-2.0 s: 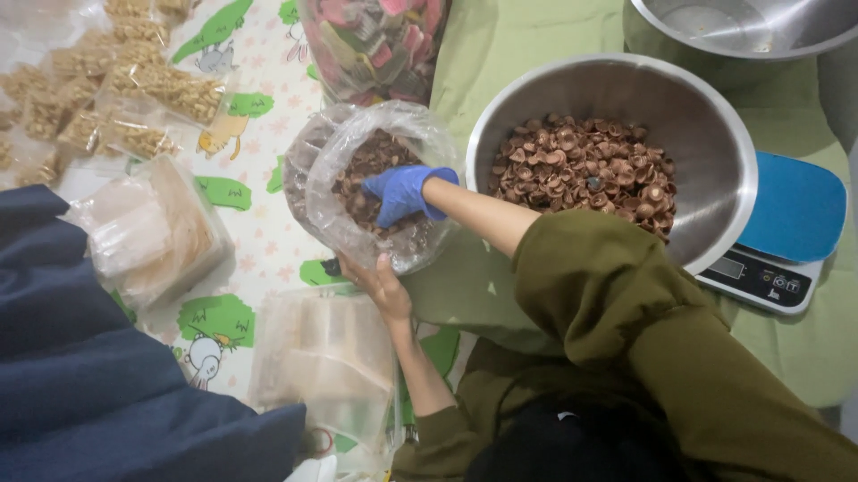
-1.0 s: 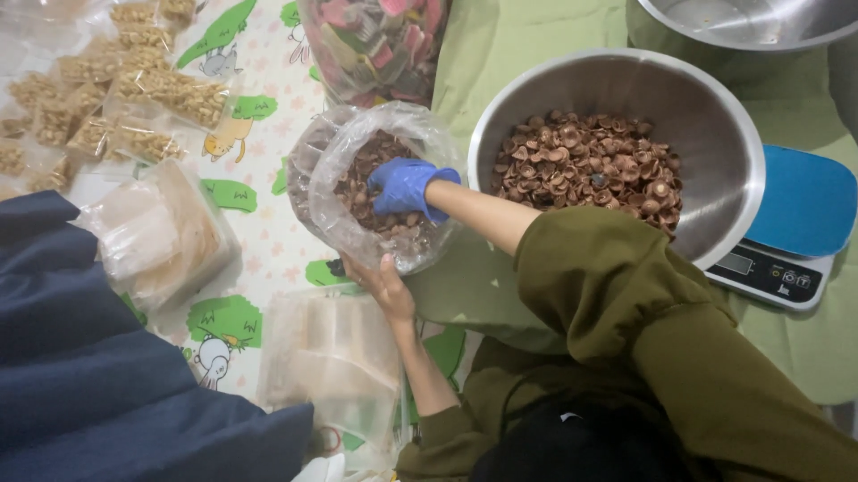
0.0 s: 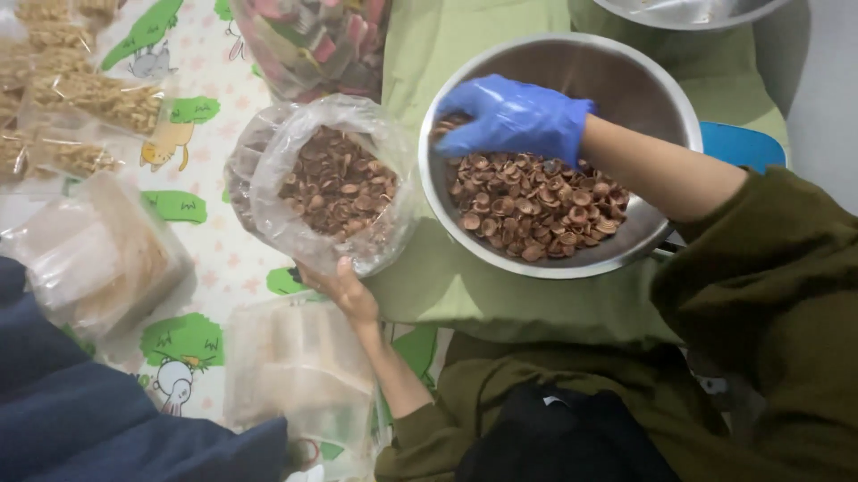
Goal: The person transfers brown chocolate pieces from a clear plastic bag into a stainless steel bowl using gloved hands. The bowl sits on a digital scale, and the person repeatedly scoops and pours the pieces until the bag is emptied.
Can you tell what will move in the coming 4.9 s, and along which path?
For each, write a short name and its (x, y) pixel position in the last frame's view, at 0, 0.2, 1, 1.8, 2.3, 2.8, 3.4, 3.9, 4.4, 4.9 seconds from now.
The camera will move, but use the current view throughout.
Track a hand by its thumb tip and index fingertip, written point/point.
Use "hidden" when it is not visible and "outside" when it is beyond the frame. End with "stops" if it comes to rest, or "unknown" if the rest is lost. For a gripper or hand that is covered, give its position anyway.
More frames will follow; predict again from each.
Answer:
handful of brown chocolate pieces: (450, 130) (499, 142) hidden hidden hidden hidden hidden hidden hidden hidden
handful of brown chocolate pieces: hidden hidden hidden hidden hidden hidden hidden (335, 201) (312, 169) (407, 135)
right hand: (436, 145)/(441, 142) (487, 154)/(474, 140) (532, 182)/(511, 148) (306, 209)/(288, 197) (340, 202)/(328, 192) (309, 192)/(306, 175) (353, 243)/(309, 202) (353, 230)/(322, 206) (295, 190)/(297, 176) (390, 159)/(366, 134)

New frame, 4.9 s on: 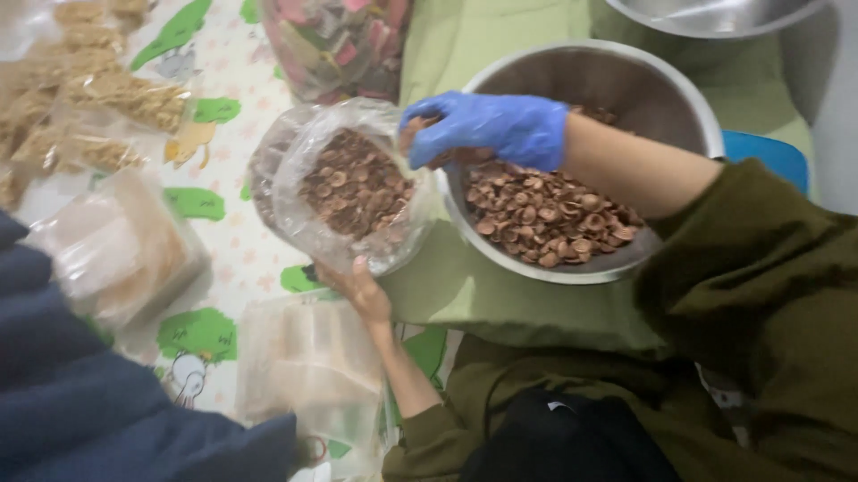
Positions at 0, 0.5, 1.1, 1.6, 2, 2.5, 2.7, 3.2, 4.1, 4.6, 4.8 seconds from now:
handful of brown chocolate pieces: (426, 138) (521, 142) hidden hidden hidden hidden hidden hidden hidden hidden hidden
handful of brown chocolate pieces: hidden hidden hidden hidden hidden (342, 184) (344, 168) (507, 143) hidden hidden hidden
right hand: (409, 161)/(387, 137) (503, 159)/(497, 131) (352, 215)/(331, 182) (375, 232)/(329, 213) (382, 225)/(345, 214) (344, 201)/(334, 189) (331, 190)/(324, 178) (497, 175)/(488, 162) (354, 223)/(321, 169) (341, 240)/(316, 204) (341, 238)/(319, 207)

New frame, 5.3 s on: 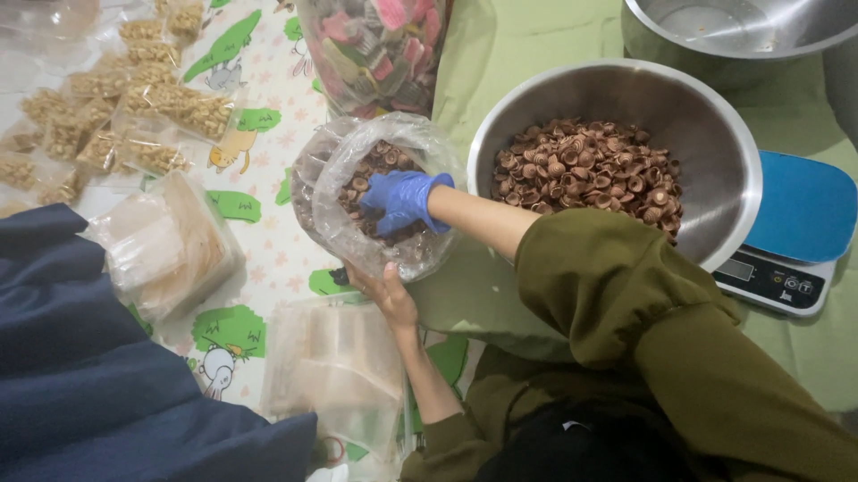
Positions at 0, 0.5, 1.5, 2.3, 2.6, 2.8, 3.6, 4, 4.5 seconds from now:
handful of brown chocolate pieces: hidden (382, 210) (526, 132) hidden hidden hidden hidden hidden hidden
right hand: (376, 233)/(367, 213) (390, 225)/(376, 213) (509, 153)/(504, 151) (455, 195)/(445, 184) (395, 213)/(387, 197) (366, 201)/(367, 191) (382, 214)/(376, 208) (349, 223)/(345, 205) (373, 206)/(369, 185)

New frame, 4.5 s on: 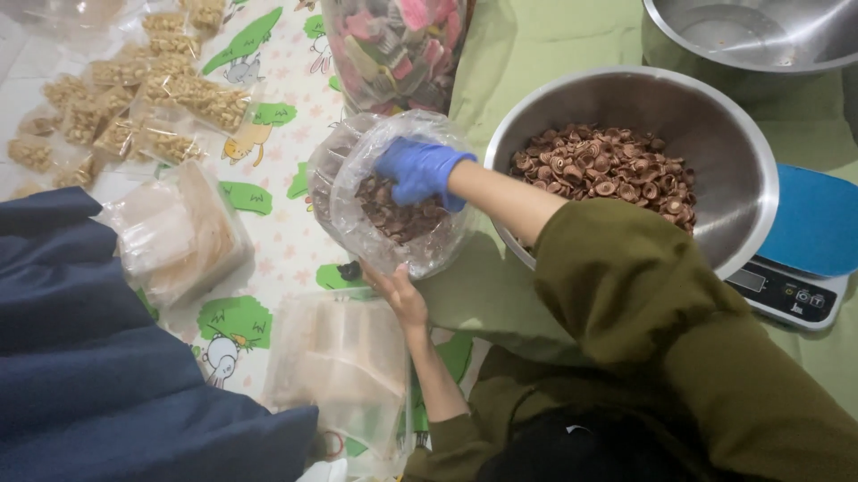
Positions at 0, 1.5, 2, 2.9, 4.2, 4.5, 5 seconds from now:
handful of brown chocolate pieces: hidden (395, 183) (485, 146) hidden hidden hidden hidden
right hand: (389, 201)/(386, 180) (376, 177)/(373, 172) (466, 145)/(446, 138) (567, 246)/(539, 213) (372, 228)/(364, 187) (391, 218)/(377, 193) (381, 237)/(363, 214)

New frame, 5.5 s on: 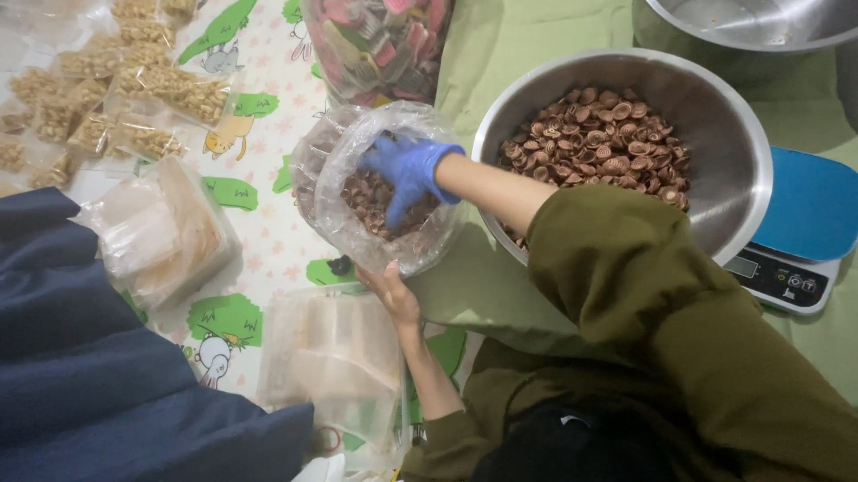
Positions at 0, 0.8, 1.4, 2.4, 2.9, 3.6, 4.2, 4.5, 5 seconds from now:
handful of brown chocolate pieces: hidden (383, 197) (388, 179) (568, 161) hidden hidden hidden hidden hidden
handful of brown chocolate pieces: hidden hidden hidden hidden hidden hidden (391, 184) (401, 170) (556, 137)
right hand: (389, 233)/(360, 171) (404, 214)/(377, 204) (353, 183)/(348, 163) (548, 176)/(554, 158) (392, 209)/(380, 191) (412, 249)/(390, 209) (371, 209)/(374, 172) (393, 196)/(377, 161) (562, 157)/(537, 128)

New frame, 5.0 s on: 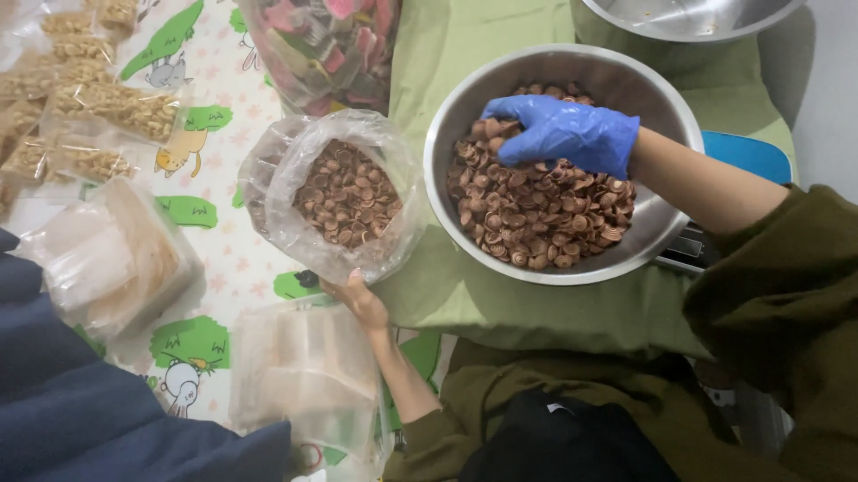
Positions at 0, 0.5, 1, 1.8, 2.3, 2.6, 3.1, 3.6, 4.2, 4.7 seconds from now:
handful of brown chocolate pieces: hidden hidden hidden hidden hidden hidden hidden hidden (341, 192) (354, 204)
right hand: (505, 152)/(480, 125) (497, 158)/(486, 146) (348, 206)/(338, 187) (351, 249)/(311, 226) (322, 222)/(315, 211) (337, 218)/(323, 208) (340, 239)/(311, 185) (341, 248)/(320, 219) (325, 210)/(318, 197) (305, 193)/(312, 190)

